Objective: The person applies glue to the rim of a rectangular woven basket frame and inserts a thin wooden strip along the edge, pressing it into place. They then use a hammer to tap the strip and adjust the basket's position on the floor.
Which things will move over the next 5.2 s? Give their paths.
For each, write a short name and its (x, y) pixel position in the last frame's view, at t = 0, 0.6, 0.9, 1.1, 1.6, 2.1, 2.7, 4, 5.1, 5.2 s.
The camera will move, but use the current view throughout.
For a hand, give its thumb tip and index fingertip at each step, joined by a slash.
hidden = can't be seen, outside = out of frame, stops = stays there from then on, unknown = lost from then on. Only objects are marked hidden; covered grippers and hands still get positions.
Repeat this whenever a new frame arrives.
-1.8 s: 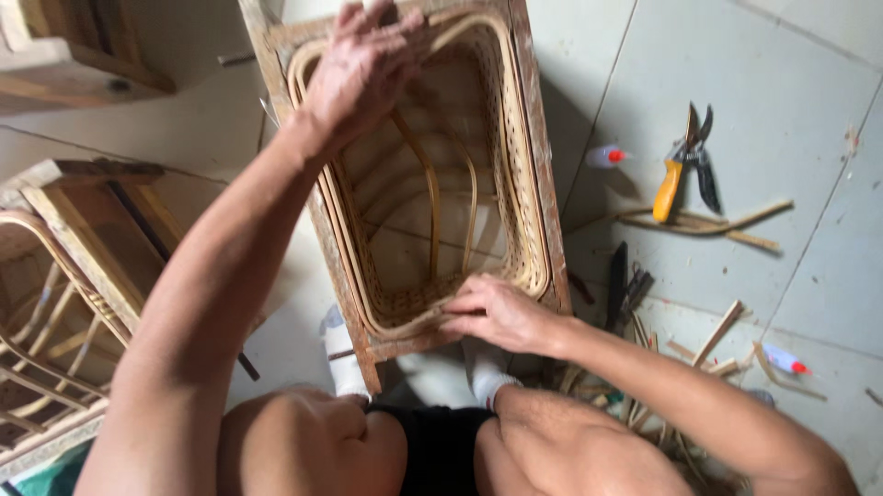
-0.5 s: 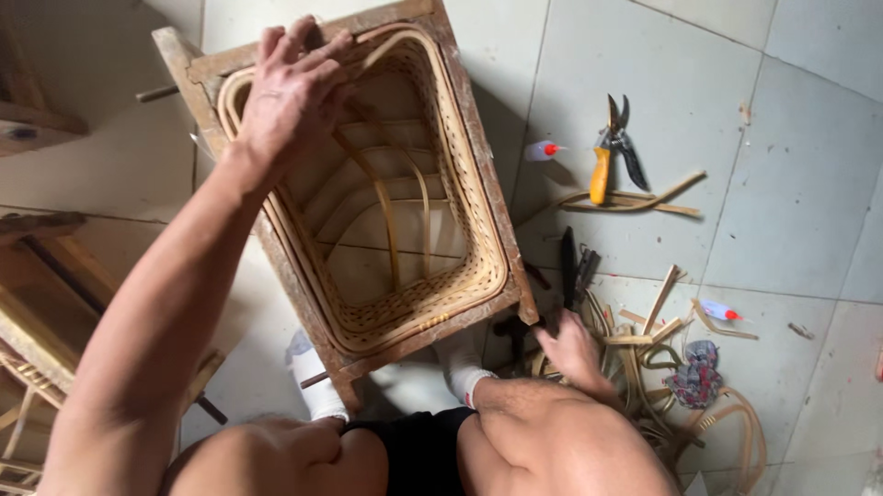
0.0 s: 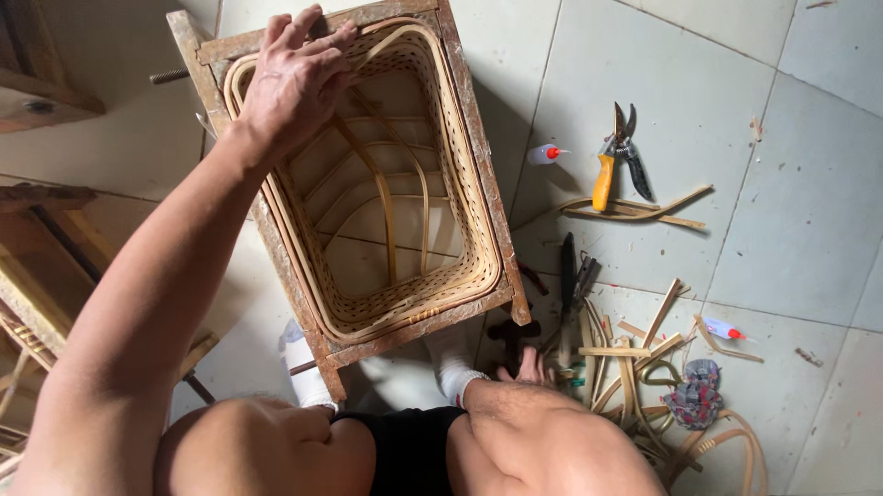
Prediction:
rectangular woven basket in wooden frame: (366, 186) (359, 185) (362, 181) (364, 180) (366, 177) (363, 183) (366, 185) (372, 208) (354, 205) (364, 198)
dark metal hammer: (516, 353) (596, 343) (597, 281) (591, 286) (597, 285) (478, 308) (480, 323) (540, 373) (492, 360) (492, 360)
left hand: (350, 66)/(343, 76) (346, 73)/(340, 68) (351, 69)/(339, 67) (347, 64)/(344, 60) (339, 73)/(345, 51) (335, 72)/(333, 59) (335, 78)/(334, 63) (325, 92)/(324, 81) (303, 102)/(303, 89) (306, 101)/(301, 88)
right hand: (498, 425)/(497, 391) (560, 345)/(557, 315) (515, 279)/(505, 243) (504, 283)/(498, 249) (505, 287)/(502, 255) (397, 307)/(386, 284) (402, 324)/(393, 302) (465, 476)/(456, 457) (294, 253)/(312, 241) (262, 246)/(273, 231)

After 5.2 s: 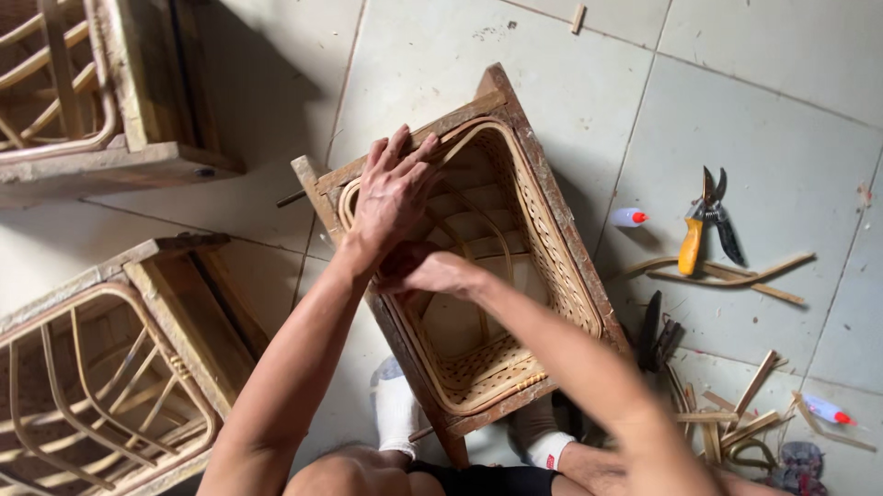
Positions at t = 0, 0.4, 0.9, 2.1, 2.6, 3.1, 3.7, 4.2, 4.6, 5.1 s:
rectangular woven basket in wooden frame: (472, 262) (468, 266) (468, 265) (468, 268) (477, 284) (478, 276) (474, 273) (471, 272) (470, 273) (452, 265)
left hand: (433, 177)/(429, 166) (438, 180)/(439, 166) (433, 179)/(434, 169) (437, 175)/(434, 169) (438, 179)/(432, 149) (439, 181)/(438, 148) (436, 172)/(437, 147) (431, 169)/(417, 131) (432, 174)/(437, 148) (421, 167)/(427, 153)
right hand: (382, 298)/(387, 283) (376, 288)/(365, 273) (371, 294)/(365, 282) (379, 281)/(383, 277) (558, 211)/(516, 198) (549, 216)/(519, 198) (547, 222)/(518, 201) (474, 177)/(464, 192) (440, 154)/(457, 179) (748, 237)/(743, 233)

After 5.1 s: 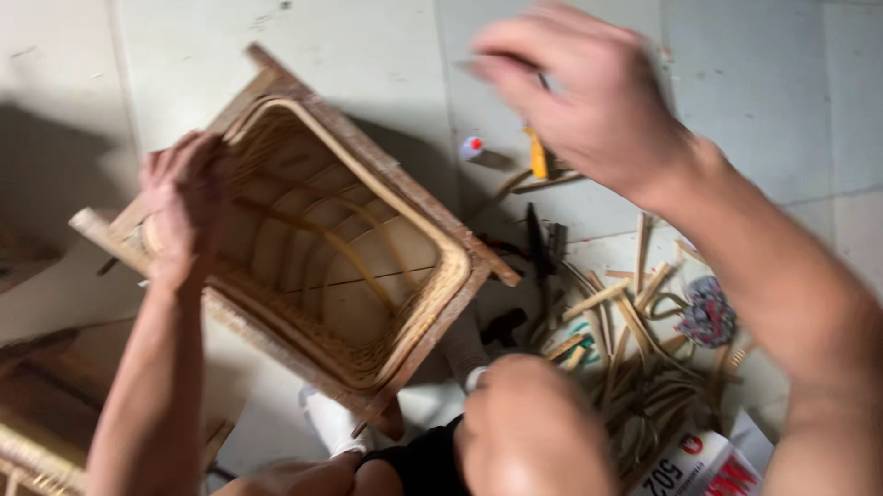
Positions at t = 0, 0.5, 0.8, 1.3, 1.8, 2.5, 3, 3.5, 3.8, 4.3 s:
rectangular woven basket in wooden frame: (315, 245) (323, 236) (324, 239) (320, 236) (314, 230) (311, 237) (318, 235) (347, 244) (339, 236) (322, 243)
dark metal hammer: (512, 346) (512, 346) (512, 346) (512, 346) (512, 346) (512, 346) (512, 346) (527, 344) (536, 343) (553, 340)
thin curved rattan strip: (559, 180) (598, 174) (610, 186) (426, 159) (364, 165) (327, 184) (347, 182) (358, 174) stops
left hand: (219, 159)/(217, 142) (221, 166)/(225, 146) (230, 156)/(231, 138) (227, 142)/(221, 124) (224, 145)/(212, 120) (216, 149)/(207, 109) (204, 164)/(225, 115) (232, 182)/(179, 203) (218, 234)/(181, 261) (202, 301)/(164, 316)
right hand: (506, 82)/(504, 80) (551, 206)/(548, 196) (561, 192)/(556, 189) (348, 37)/(328, 26) (287, 88)/(272, 64) (244, 150)/(231, 134) (252, 155)/(242, 142) (450, 311)/(461, 314) (479, 275)/(476, 258) (530, 349)/(519, 329)

